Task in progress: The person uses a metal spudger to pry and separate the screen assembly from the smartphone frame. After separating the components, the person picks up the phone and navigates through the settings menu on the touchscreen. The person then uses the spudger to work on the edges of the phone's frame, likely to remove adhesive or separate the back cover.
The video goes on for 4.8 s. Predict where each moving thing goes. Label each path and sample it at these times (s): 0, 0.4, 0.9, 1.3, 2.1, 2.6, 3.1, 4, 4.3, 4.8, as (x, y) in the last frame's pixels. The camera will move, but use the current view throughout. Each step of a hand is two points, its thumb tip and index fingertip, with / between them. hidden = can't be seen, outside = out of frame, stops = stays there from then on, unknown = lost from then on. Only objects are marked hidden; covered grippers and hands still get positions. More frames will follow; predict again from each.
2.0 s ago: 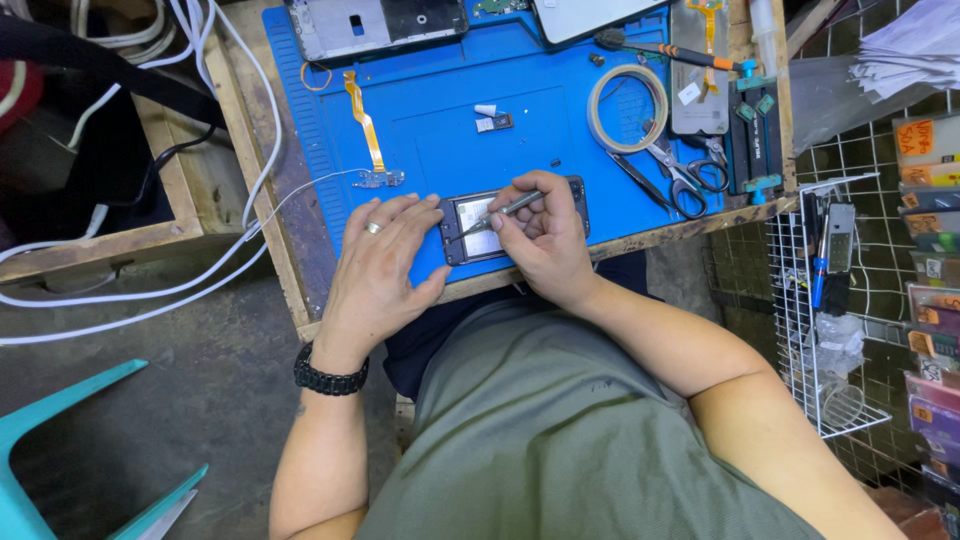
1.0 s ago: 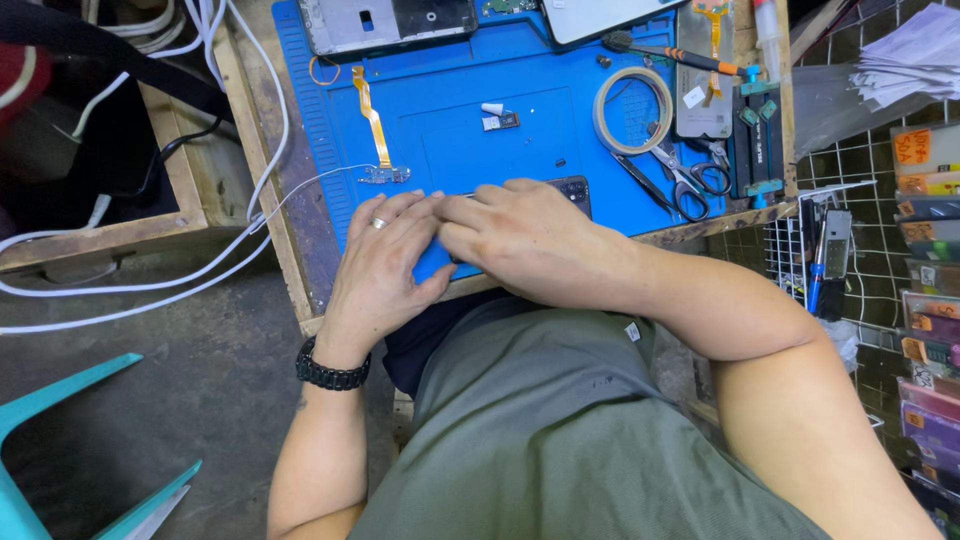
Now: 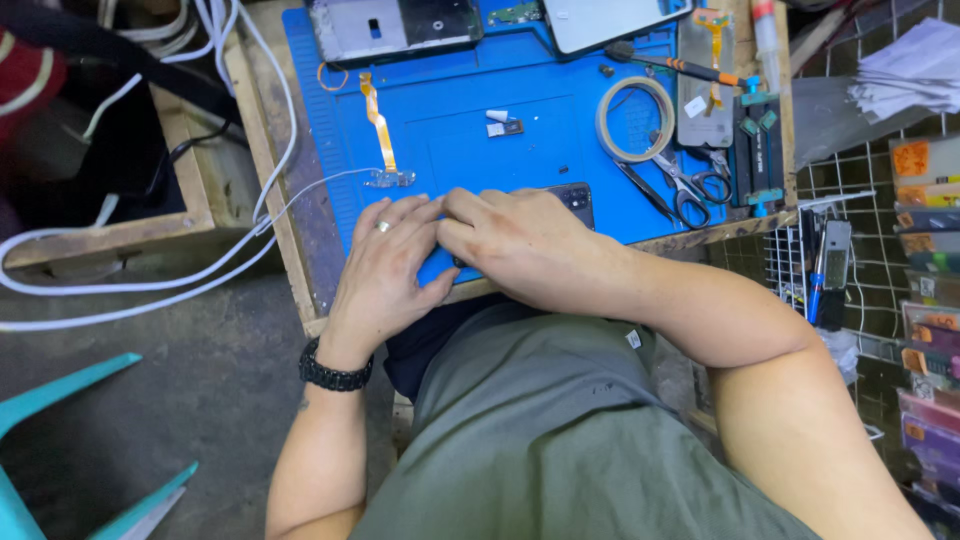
metal spudger: hidden hidden (555, 143) (566, 134) (564, 153) (517, 168) (514, 170) hidden hidden hidden
left hand: (452, 277)/(445, 225) (450, 276)/(447, 227) (452, 276)/(446, 214) (448, 274)/(447, 215) (446, 260)/(434, 206) (448, 266)/(438, 213) (449, 268)/(439, 212) (450, 267)/(441, 212) (450, 267)/(432, 193) (451, 269)/(448, 218)
right hand: (469, 259)/(465, 245) (467, 252)/(476, 240) (546, 157)/(578, 106) (554, 147)/(590, 102) (553, 161)/(595, 112) (504, 179)/(532, 131) (500, 183)/(528, 135) (471, 220)/(479, 208) (463, 201)/(489, 195) (460, 203)/(492, 192)

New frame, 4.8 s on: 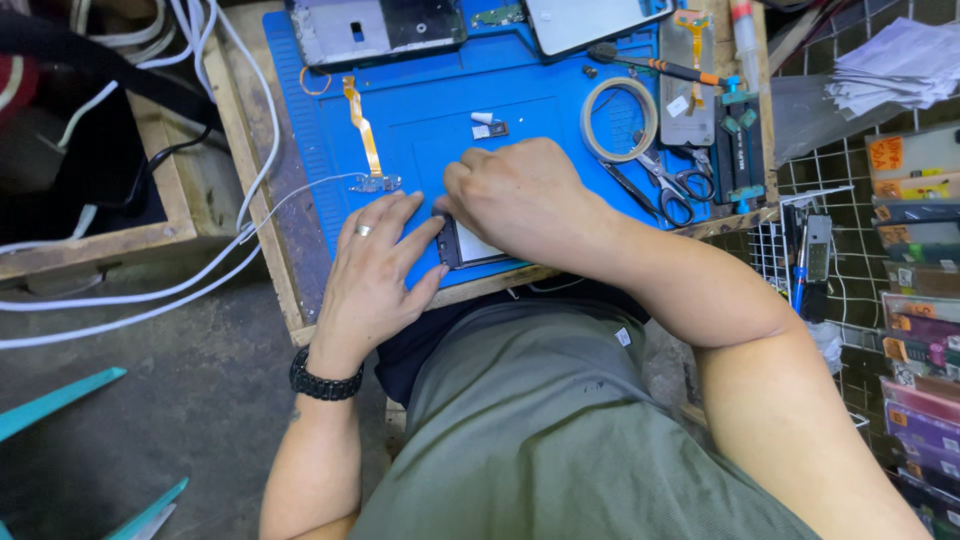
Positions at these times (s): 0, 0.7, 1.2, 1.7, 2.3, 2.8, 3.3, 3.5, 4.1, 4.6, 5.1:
metal spudger: hidden hidden hidden hidden hidden (602, 110) (565, 137) (576, 136) (494, 218) (482, 230) (495, 254)
left hand: (441, 273)/(436, 222) (440, 270)/(438, 224) (441, 271)/(438, 222) (439, 271)/(438, 224) (439, 268)/(438, 225) (439, 268)/(437, 223) (435, 263)/(427, 213) (436, 264)/(426, 212) (432, 260)/(426, 224) (433, 262)/(426, 249) (431, 258)/(424, 250)
right hand: (448, 206)/(479, 195) (456, 212)/(458, 200) (457, 216)/(459, 203) (445, 209)/(468, 200) (443, 214)/(439, 202) (586, 119)/(632, 68) (554, 145)/(584, 105) (567, 149)/(605, 104) (490, 232)/(514, 187) (481, 243)/(502, 197) (493, 259)/(512, 229)

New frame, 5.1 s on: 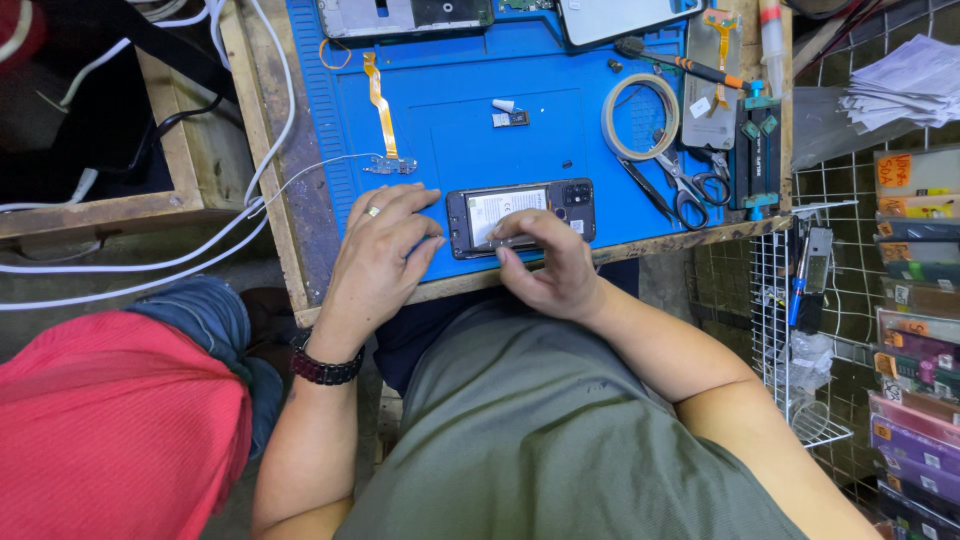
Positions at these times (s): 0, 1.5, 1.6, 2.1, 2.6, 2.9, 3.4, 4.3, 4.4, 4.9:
metal spudger: (507, 245) (501, 263) (502, 264) (498, 265) (496, 264) (475, 259) hidden hidden hidden hidden
right hand: (502, 250)/(527, 220) (501, 268)/(526, 266) (499, 266)/(525, 270) (501, 265)/(527, 271) (499, 264)/(525, 270) (491, 272)/(494, 266) (484, 278)/(478, 260) (479, 261)/(483, 253) stops

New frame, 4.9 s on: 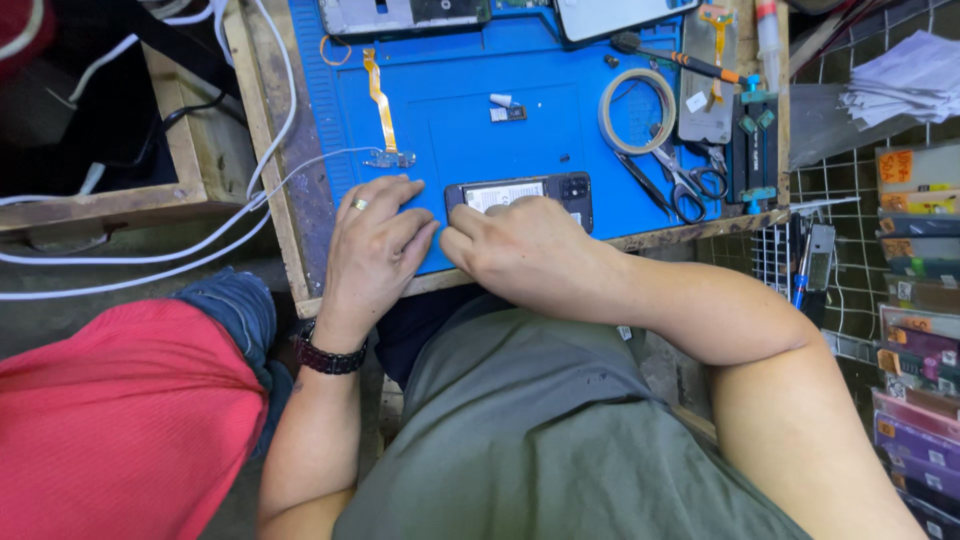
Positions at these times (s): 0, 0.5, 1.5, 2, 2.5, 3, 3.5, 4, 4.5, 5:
black smartphone with back cover removed: (519, 192) (519, 192) (519, 192) (542, 207) (510, 177) (436, 91) (442, 80) (433, 92) (438, 95) (433, 76)
metal spudger: hidden hidden (654, 170) (668, 180) (689, 170) (562, 196) (579, 193) stops
left hand: (432, 230)/(425, 216) (431, 232)/(424, 218) (438, 169)/(445, 150) (499, 248)/(513, 180) (479, 224)/(462, 166) (379, 99)/(448, 76) (387, 67)/(465, 79) (376, 81)/(457, 101) (382, 85)/(465, 106) (371, 73)/(456, 77)
right hand: (474, 256)/(476, 247) (471, 257)/(455, 239) (616, 184)/(668, 141) (616, 192)/(670, 152) (613, 195)/(670, 124) (531, 211)/(517, 183) (496, 87)/(486, 90) (484, 107)/(485, 110) (493, 111)/(491, 115) (500, 90)/(492, 81)

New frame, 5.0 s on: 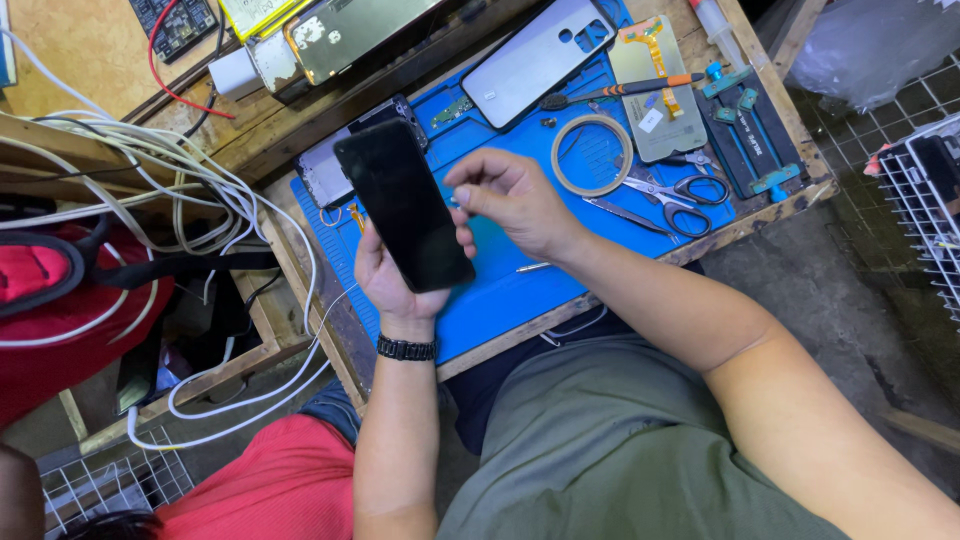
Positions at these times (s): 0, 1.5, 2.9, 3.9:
black smartphone with back cover removed: (403, 207) (401, 194) (415, 195) (420, 197)
left hand: (368, 218)/(432, 192) (366, 220)/(411, 178) stops
right hand: (461, 193)/(454, 188) (460, 233)/(437, 202) (474, 216)/(454, 192) (462, 218)/(443, 175)

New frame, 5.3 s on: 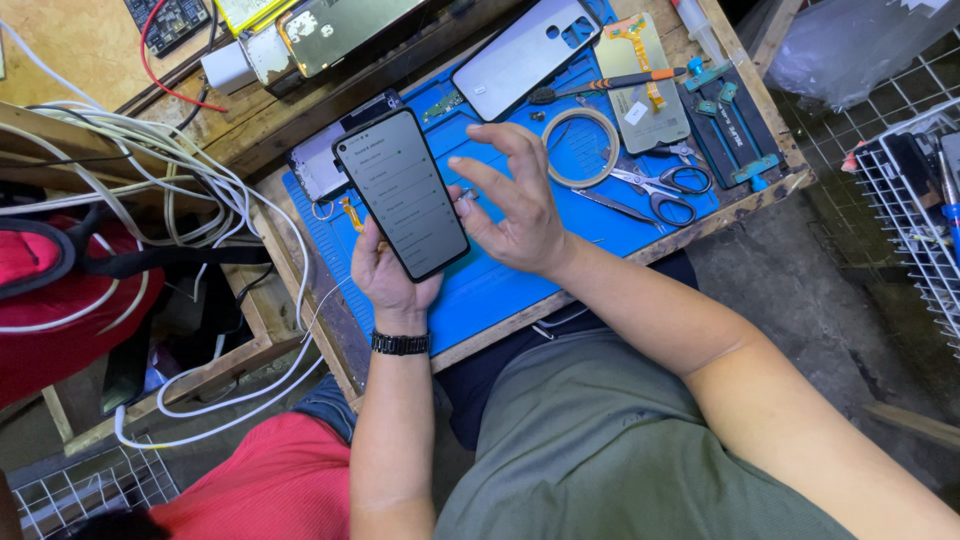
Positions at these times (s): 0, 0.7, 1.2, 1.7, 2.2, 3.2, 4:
black smartphone with back cover removed: (402, 195) (422, 197) (410, 195) (401, 193) stops
right hand: (463, 204)/(454, 164) (449, 207)/(434, 156) (469, 206)/(451, 182) (470, 224)/(451, 209) (456, 248)/(424, 227) (457, 248)/(416, 223) (463, 235)/(429, 213)

